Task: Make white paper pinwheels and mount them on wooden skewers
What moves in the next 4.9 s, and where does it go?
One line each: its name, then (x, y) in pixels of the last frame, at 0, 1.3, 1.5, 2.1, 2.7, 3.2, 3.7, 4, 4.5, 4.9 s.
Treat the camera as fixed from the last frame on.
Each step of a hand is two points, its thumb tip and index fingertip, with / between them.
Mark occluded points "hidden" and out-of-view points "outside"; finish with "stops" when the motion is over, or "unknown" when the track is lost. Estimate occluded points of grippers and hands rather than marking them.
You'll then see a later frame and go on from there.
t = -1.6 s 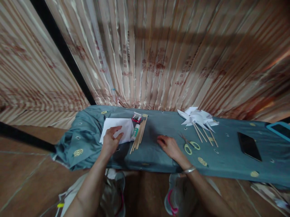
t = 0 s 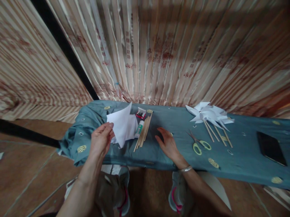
square white paper sheet: (120, 124) (172, 140) (171, 139) (164, 137) (162, 138) (162, 139) (163, 138) (165, 139) (167, 139) (173, 144)
left hand: (115, 125)/(113, 124) (173, 148)/(174, 150) (169, 140)/(168, 139) (164, 154)/(170, 145) (165, 164)/(168, 149) (165, 165)/(167, 149) (166, 165)/(167, 149) (165, 165)/(166, 149) (167, 163)/(168, 148) (169, 166)/(171, 153)
right hand: (156, 136)/(156, 130) (181, 154)/(178, 140) (177, 145)/(174, 142) (172, 137)/(168, 132) (171, 137)/(168, 134) (170, 138)/(168, 134) (169, 144)/(172, 134) (182, 143)/(186, 133) (181, 144)/(179, 138) (189, 159)/(183, 156)

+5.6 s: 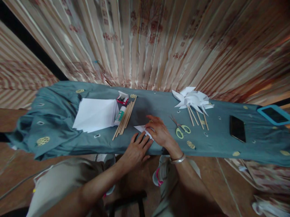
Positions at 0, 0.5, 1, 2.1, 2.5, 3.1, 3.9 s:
left hand: (149, 156)/(153, 140) (146, 154)/(150, 141) (143, 152)/(149, 142) (142, 150)/(146, 139) (142, 147)/(141, 131) (142, 147)/(141, 131) (142, 145)/(142, 132)
right hand: (147, 127)/(144, 128) (142, 127)/(139, 128) (140, 127)/(138, 128) (139, 127)/(138, 126) (140, 127)/(137, 126) (141, 130)/(140, 120) (155, 142)/(147, 133)

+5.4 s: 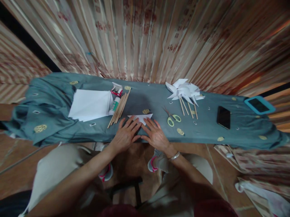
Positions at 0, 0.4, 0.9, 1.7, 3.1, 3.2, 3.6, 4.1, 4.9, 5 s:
square white paper sheet: (142, 118) (141, 118) (141, 119) (142, 119) (147, 112) (145, 113) (140, 108) (141, 118) (147, 112) (146, 112)
left hand: (139, 135)/(141, 124) (138, 135)/(142, 125) (139, 136)/(142, 126) (136, 135)/(141, 125) (148, 123)/(146, 118) (151, 126)/(148, 116) (142, 113)/(138, 110) (143, 116)/(140, 113) (138, 110)/(134, 110) (139, 110)/(135, 111)
right hand: (141, 137)/(140, 124) (143, 132)/(142, 121) (146, 131)/(144, 121) (142, 135)/(140, 126) (157, 112)/(157, 102) unknown

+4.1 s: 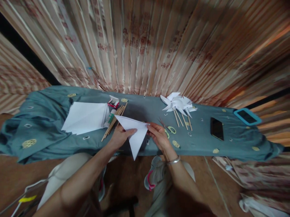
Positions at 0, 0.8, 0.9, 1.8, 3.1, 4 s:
square white paper sheet: (136, 132) (142, 126) (142, 126) (144, 132) (137, 133) (120, 104)
left hand: (138, 130)/(136, 127) (134, 124)/(130, 123) (134, 124)/(131, 125) (131, 133)/(125, 139) (132, 137)/(127, 117) (124, 118)/(110, 102)
right hand: (148, 126)/(146, 124) (149, 125)/(152, 128) (148, 125)/(151, 129) (159, 119)/(160, 124) (149, 116)/(150, 121) (168, 135)/(168, 128)

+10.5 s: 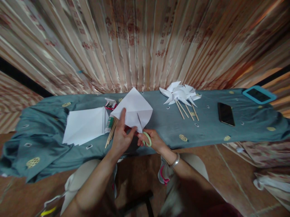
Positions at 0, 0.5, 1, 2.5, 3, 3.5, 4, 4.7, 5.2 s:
square white paper sheet: (133, 109) (133, 109) (127, 108) (124, 110) (120, 109) (122, 111) stops
green-handled scissors: (144, 132) (143, 132) (146, 140) (150, 130) (141, 140) stops
left hand: (136, 127)/(125, 109) (136, 127)/(124, 108) (129, 122)/(117, 107) (118, 114)/(120, 109) (113, 113)/(118, 109) (116, 114)/(121, 111) stops
right hand: (137, 134)/(139, 140) (136, 135)/(140, 141) (141, 144)/(141, 152) (142, 132)/(141, 132) (136, 145)/(134, 148) stops

